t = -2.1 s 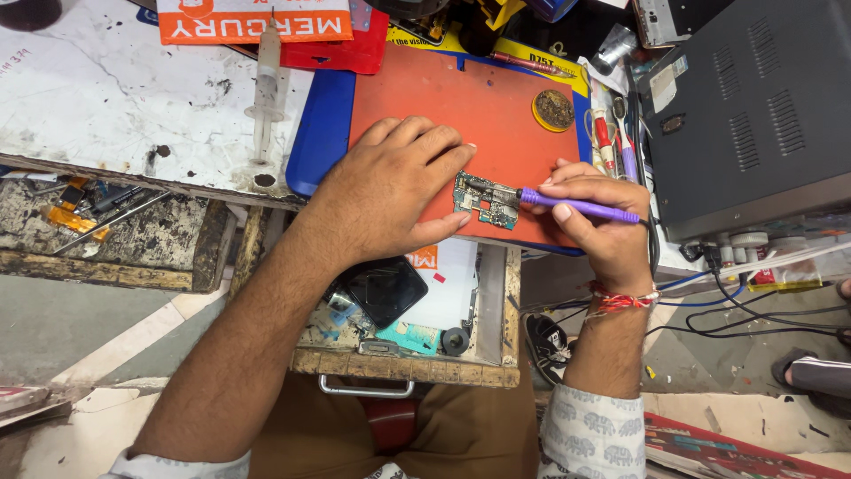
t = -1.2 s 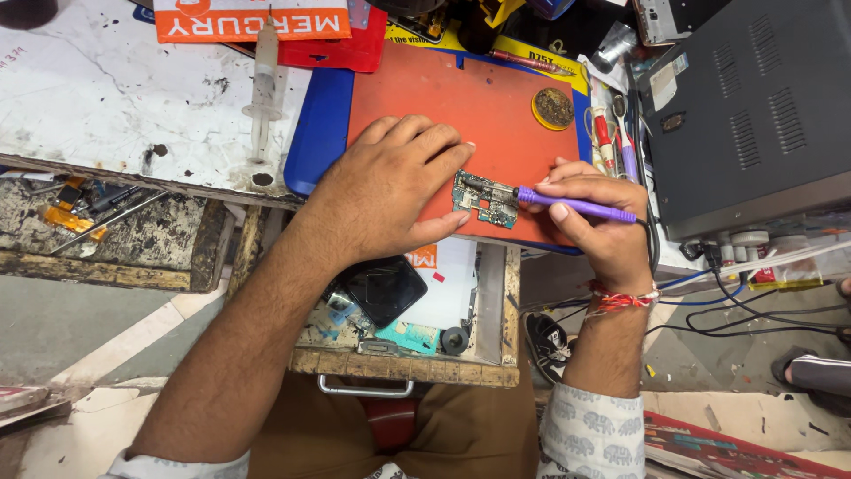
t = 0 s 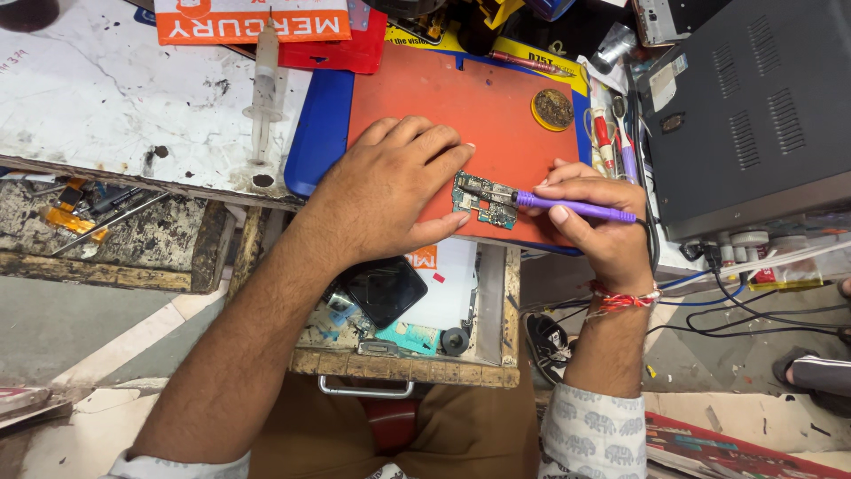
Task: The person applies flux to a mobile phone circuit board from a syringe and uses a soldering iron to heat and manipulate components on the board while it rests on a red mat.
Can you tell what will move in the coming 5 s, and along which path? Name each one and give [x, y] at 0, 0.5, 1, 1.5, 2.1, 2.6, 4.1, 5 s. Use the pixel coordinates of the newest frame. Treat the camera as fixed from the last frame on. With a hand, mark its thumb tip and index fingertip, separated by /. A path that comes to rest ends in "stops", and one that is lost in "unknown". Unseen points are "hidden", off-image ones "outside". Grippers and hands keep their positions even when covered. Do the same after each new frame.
small phone circuit board: [484, 201] [484, 202] [485, 203] [484, 202] [484, 201] [484, 201] [474, 187] [465, 184]
purple soldering iron: [551, 205] [549, 202] [551, 202] [550, 201] [552, 205] [551, 203] [587, 197] [579, 199]
left hand: [463, 224]/[463, 150] [464, 222]/[463, 151] [464, 223]/[464, 152] [463, 223]/[462, 151] [462, 223]/[461, 150] [462, 223]/[461, 151] [461, 227]/[430, 176] [451, 224]/[472, 120]
right hand: [549, 213]/[538, 191] [547, 211]/[539, 191] [549, 208]/[541, 188] [547, 209]/[540, 188] [547, 211]/[539, 190] [547, 210]/[539, 189] [595, 205]/[576, 184] [589, 208]/[570, 189]

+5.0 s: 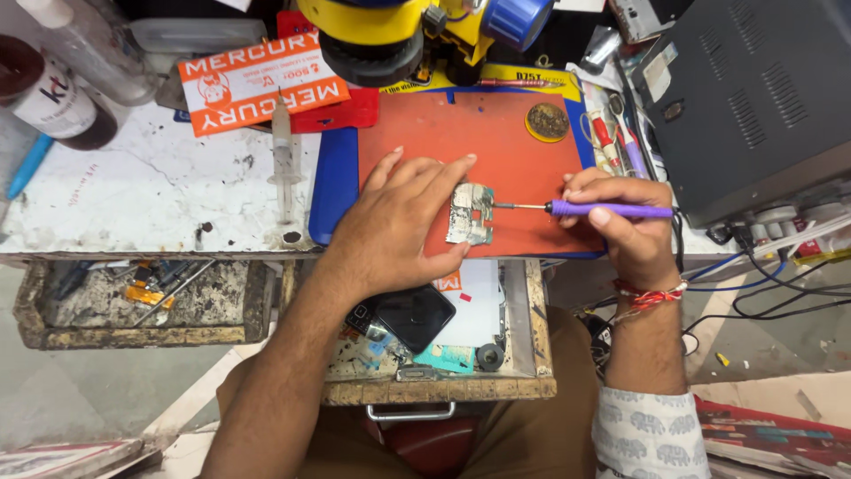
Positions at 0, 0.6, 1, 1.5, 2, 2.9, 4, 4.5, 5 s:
small phone circuit board: [471, 214] [461, 220] [451, 217] [456, 218] [455, 217] [458, 216] [464, 213] [458, 214] [455, 216]
purple soldering iron: [585, 209] [586, 211] [573, 221] [568, 222] stops
left hand: [464, 252]/[466, 156] [462, 244]/[463, 174] [444, 231]/[447, 191] [441, 236]/[452, 199] stops
right hand: [596, 217]/[575, 200] [597, 219]/[577, 206] [577, 229]/[565, 216] [571, 231]/[558, 217] [572, 229]/[559, 215] [567, 228]/[554, 215] stops

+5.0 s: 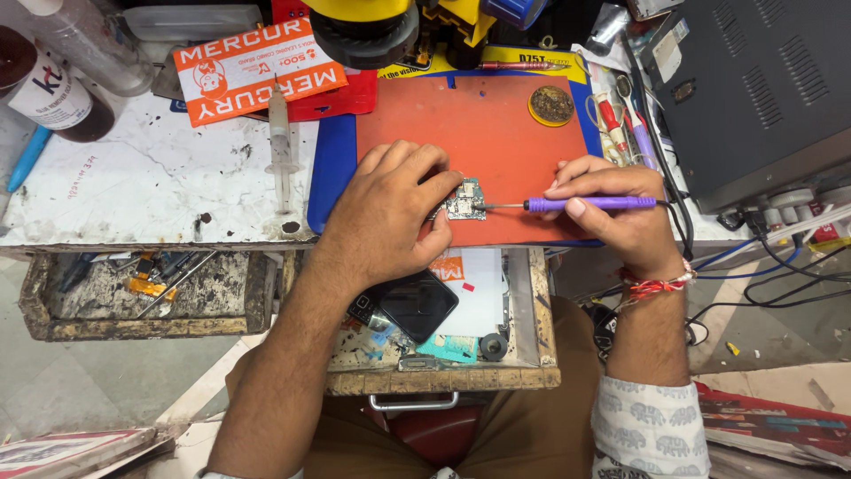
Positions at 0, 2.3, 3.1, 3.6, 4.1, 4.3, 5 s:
small phone circuit board: [455, 201] [455, 200] [451, 207] [448, 213] [441, 209] [440, 213] [454, 215]
purple soldering iron: [565, 204] [560, 204] [557, 203] [554, 215] [559, 237] [562, 250] [525, 280]
left hand: [436, 218]/[454, 181] [436, 217]/[454, 181] [433, 228]/[447, 190] [430, 230]/[439, 186] [430, 228]/[436, 184] [442, 232]/[439, 179] [449, 247]/[437, 169]
right hand: [567, 207]/[552, 196] [561, 208]/[547, 194] [557, 211]/[543, 199] [550, 218]/[533, 206] [564, 237]/[548, 217] [566, 260]/[559, 227] [520, 286]/[523, 258]

